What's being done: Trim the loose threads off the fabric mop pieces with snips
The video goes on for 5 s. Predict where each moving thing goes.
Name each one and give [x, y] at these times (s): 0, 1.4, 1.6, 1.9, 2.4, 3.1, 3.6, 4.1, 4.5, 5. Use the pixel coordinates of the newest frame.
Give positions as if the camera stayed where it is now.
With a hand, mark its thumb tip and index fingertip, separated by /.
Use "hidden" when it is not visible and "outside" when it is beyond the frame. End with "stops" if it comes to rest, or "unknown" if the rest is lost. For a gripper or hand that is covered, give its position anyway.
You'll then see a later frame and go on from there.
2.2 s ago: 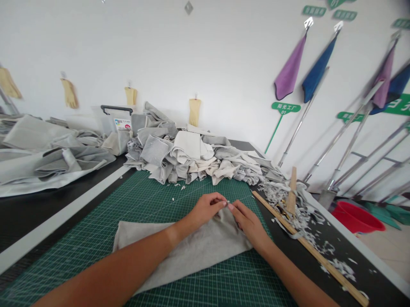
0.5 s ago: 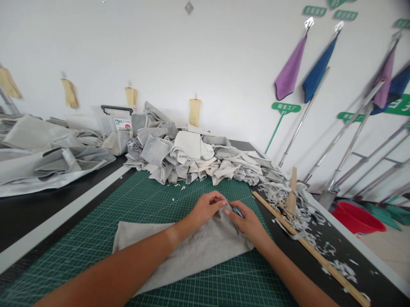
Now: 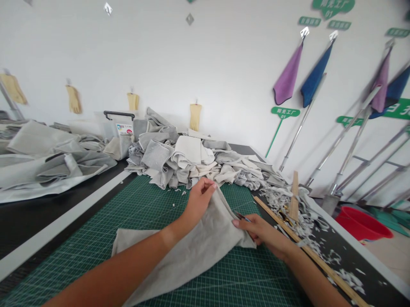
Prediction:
light grey fabric mop piece: [191, 247] [224, 231] [176, 242] [177, 254] [186, 255] [183, 268] stops
blue-handled thread snips: [242, 217] hidden [249, 185] [232, 199] [236, 200] [236, 203] [234, 205] [232, 207] [224, 204] [223, 204]
left hand: [216, 185]/[216, 186] [145, 111]/[138, 106] [167, 164]/[168, 161] [200, 190]/[203, 184] [222, 205]/[221, 207] [222, 207]/[222, 210] [221, 207]/[221, 209] [221, 206]/[220, 207] [220, 202]/[221, 203] [221, 202]/[222, 205]
right hand: [236, 221]/[247, 233] [311, 164]/[320, 188] [237, 187]/[243, 195] [224, 200]/[232, 208] [228, 201]/[229, 207] [226, 204]/[226, 209] [224, 206]/[224, 210] stops

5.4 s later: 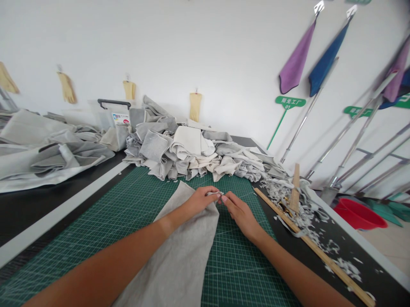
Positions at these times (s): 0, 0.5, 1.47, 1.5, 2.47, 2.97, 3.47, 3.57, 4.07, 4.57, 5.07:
light grey fabric mop piece: [181, 258] [181, 257] [181, 256] [181, 256] [181, 256] [181, 255] [182, 255] [182, 255] [183, 254] [184, 251] [185, 245]
blue-handled thread snips: [223, 195] [223, 195] [223, 194] [223, 194] [224, 194] [224, 194] [224, 196] [224, 196] [229, 198] [229, 199] [234, 208]
left hand: [220, 195]/[222, 199] [221, 195]/[222, 198] [222, 194]/[224, 197] [222, 194]/[224, 197] [221, 195]/[222, 201] [222, 196]/[223, 202] [223, 196]/[223, 201] [223, 197]/[224, 201] [221, 196]/[222, 195] [222, 195]/[223, 195] [221, 177]/[222, 180]

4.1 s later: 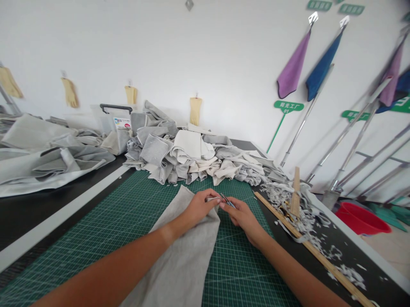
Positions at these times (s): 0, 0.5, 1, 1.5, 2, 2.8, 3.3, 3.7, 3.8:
light grey fabric mop piece: [183, 260] [184, 257] [185, 251] [195, 224] [175, 203] [179, 187] [183, 184] [177, 204] [173, 207]
blue-handled thread snips: [229, 203] [229, 204] [234, 213] [229, 222] [239, 205] [251, 195] [257, 190] [255, 197] [252, 199]
left hand: [221, 200]/[222, 200] [222, 199]/[223, 200] [221, 182]/[222, 184] [187, 120]/[188, 122] [115, 74]/[109, 70] [111, 65]/[107, 62] [109, 57]/[106, 57] [102, 56]/[101, 56] [102, 55]/[102, 57]
right hand: [222, 203]/[221, 204] [222, 203]/[224, 208] [227, 207]/[241, 220] [229, 233]/[244, 234] [232, 213]/[237, 216] [242, 191]/[242, 193] [247, 185]/[247, 189] [248, 188]/[258, 203] [246, 190]/[251, 203]

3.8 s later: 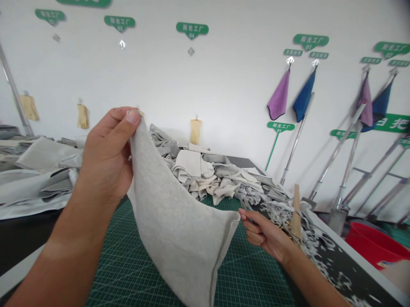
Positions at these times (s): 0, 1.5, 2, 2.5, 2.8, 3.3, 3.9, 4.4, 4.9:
light grey fabric mop piece: [177, 226] [154, 241] [151, 241] [149, 240] [148, 240] [143, 240] [139, 242] [164, 205] [189, 238]
blue-handled thread snips: [249, 218] hidden [181, 275] [181, 272] [182, 270] [183, 267] [172, 267] [238, 192] [258, 211]
left hand: [138, 118]/[137, 118] [150, 122]/[148, 122] [142, 119]/[142, 124] [143, 119]/[142, 122] [137, 117]/[136, 122] [137, 118]/[139, 129] [152, 121]/[153, 123] [127, 117]/[126, 118] [149, 209]/[156, 204]
right hand: [243, 210]/[248, 223] outside [171, 302]/[168, 296] outside/[166, 305] outside [175, 274]/[187, 268] [160, 295]/[170, 292] [234, 193]/[249, 209] [247, 212]/[244, 215]

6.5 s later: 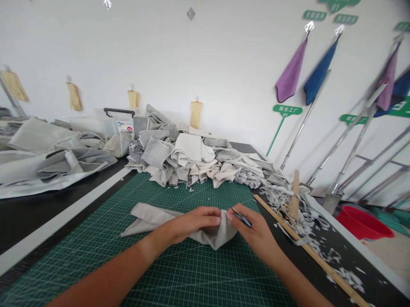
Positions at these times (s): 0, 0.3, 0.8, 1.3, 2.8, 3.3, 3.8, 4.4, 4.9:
blue-handled thread snips: [242, 218] [241, 219] [241, 222] [243, 214] [238, 215] [239, 214] [225, 212] [223, 211] [221, 211]
left hand: [222, 221]/[226, 224] [219, 214]/[224, 214] [219, 218]/[218, 210] [216, 206]/[217, 210] [214, 205]/[215, 203] [215, 204]/[215, 204] [219, 208]/[219, 209] [220, 210]/[221, 211] [220, 211]/[221, 212]

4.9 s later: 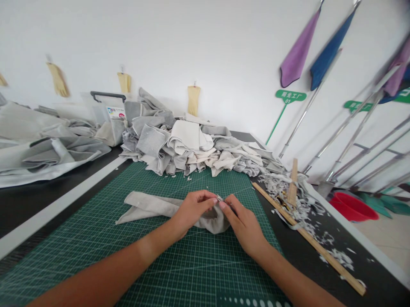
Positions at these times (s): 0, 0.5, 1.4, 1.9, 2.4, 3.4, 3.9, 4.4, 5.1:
light grey fabric mop piece: [171, 208] [171, 209] [171, 208] [171, 208] [169, 208] [225, 185] [211, 208] [186, 226] [184, 236]
blue-handled thread snips: [220, 199] [219, 200] [221, 202] [231, 203] [233, 202] [341, 155] [347, 150] [255, 179] [242, 184]
left hand: [218, 199]/[220, 200] [218, 200]/[220, 201] [219, 201]/[221, 203] [219, 200]/[220, 201] [217, 188]/[217, 191] [113, 47]/[123, 49] [53, 20]/[72, 27] [161, 149]/[161, 151] [165, 174]/[163, 175]
right hand: [224, 205]/[227, 213] [223, 206]/[225, 214] [224, 206]/[226, 217] [221, 204]/[223, 206] [230, 203]/[235, 211] [318, 161]/[315, 182] [330, 164]/[328, 184] [244, 182]/[255, 191] [234, 186]/[243, 195]

